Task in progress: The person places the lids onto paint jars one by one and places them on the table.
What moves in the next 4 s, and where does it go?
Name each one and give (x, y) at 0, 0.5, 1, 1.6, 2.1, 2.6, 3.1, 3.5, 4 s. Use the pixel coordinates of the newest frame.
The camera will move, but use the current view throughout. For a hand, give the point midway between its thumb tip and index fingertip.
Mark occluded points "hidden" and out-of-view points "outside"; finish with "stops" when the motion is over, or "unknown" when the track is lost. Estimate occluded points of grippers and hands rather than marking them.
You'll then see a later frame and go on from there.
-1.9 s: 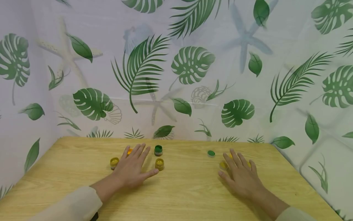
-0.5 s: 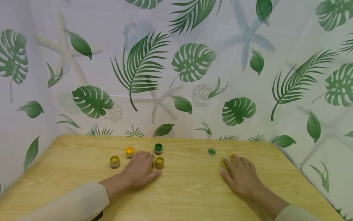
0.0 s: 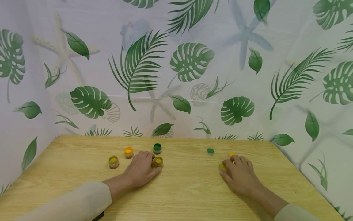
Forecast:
small ochre paint jar: (158, 162) (159, 163) (158, 166) (158, 166) (164, 169) (173, 174) (181, 176) stops
round ochre jar lid: (223, 166) (223, 169) (221, 169) (222, 171) (216, 170) (205, 174) (198, 174) (194, 171) (191, 174)
left hand: (165, 158) (165, 160) (166, 164) (167, 163) (171, 167) (179, 171) (185, 173) stops
right hand: (223, 163) (223, 164) (221, 166) (222, 167) (217, 167) (207, 170) (201, 170) (197, 168) (194, 169)

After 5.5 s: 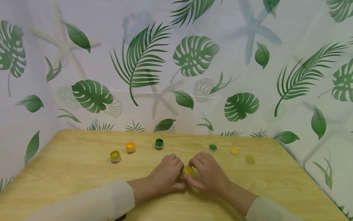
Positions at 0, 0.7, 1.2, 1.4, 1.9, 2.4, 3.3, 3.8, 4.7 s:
right hand: (192, 166) (190, 169) (191, 168) (192, 168) (192, 169) (192, 170) (192, 170) (191, 171) (193, 174)

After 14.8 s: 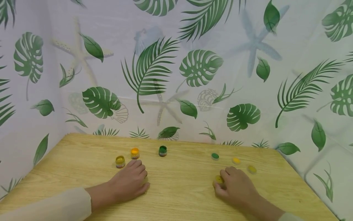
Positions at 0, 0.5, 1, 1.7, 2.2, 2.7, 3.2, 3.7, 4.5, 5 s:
small ochre paint jar: (219, 181) (239, 180) (260, 181) (267, 181) hidden hidden hidden hidden (265, 179) (265, 179)
round ochre jar lid: (219, 179) (240, 178) (260, 178) (267, 179) hidden hidden hidden hidden (267, 176) (267, 176)
small ochre paint jar: (120, 162) (120, 162) (120, 162) (120, 162) (121, 161) (121, 161) (124, 163) (134, 164) (147, 169) (163, 173)
round ochre jar lid: (252, 169) (252, 169) (252, 169) (252, 169) (252, 169) (252, 168) (250, 169) (240, 170) (215, 173) (203, 176)
left hand: (154, 175) (140, 171) (127, 166) (125, 161) (129, 160) (130, 159) (133, 161) (143, 161) (155, 166) (169, 170)
right hand: (222, 177) (240, 177) (259, 178) (261, 173) (254, 166) (250, 165) (248, 166) (239, 166) (217, 169) (205, 172)

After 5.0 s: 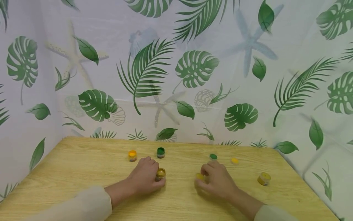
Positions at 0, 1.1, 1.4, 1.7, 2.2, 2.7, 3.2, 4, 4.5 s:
small ochre paint jar: (161, 174) (180, 179) (184, 183) (185, 184) (185, 183) (184, 184) (183, 183) (184, 185) (183, 186)
round ochre jar lid: (200, 177) (188, 178) (186, 180) (186, 181) (185, 181) (185, 181) (183, 181) (185, 183) (184, 184)
left hand: (167, 172) (184, 177) (186, 182) (187, 182) (188, 181) (186, 183) (187, 180) (188, 183) (188, 183)
right hand: (203, 173) (192, 173) (190, 175) (190, 177) (189, 176) (189, 178) (189, 176) (190, 178) (190, 180)

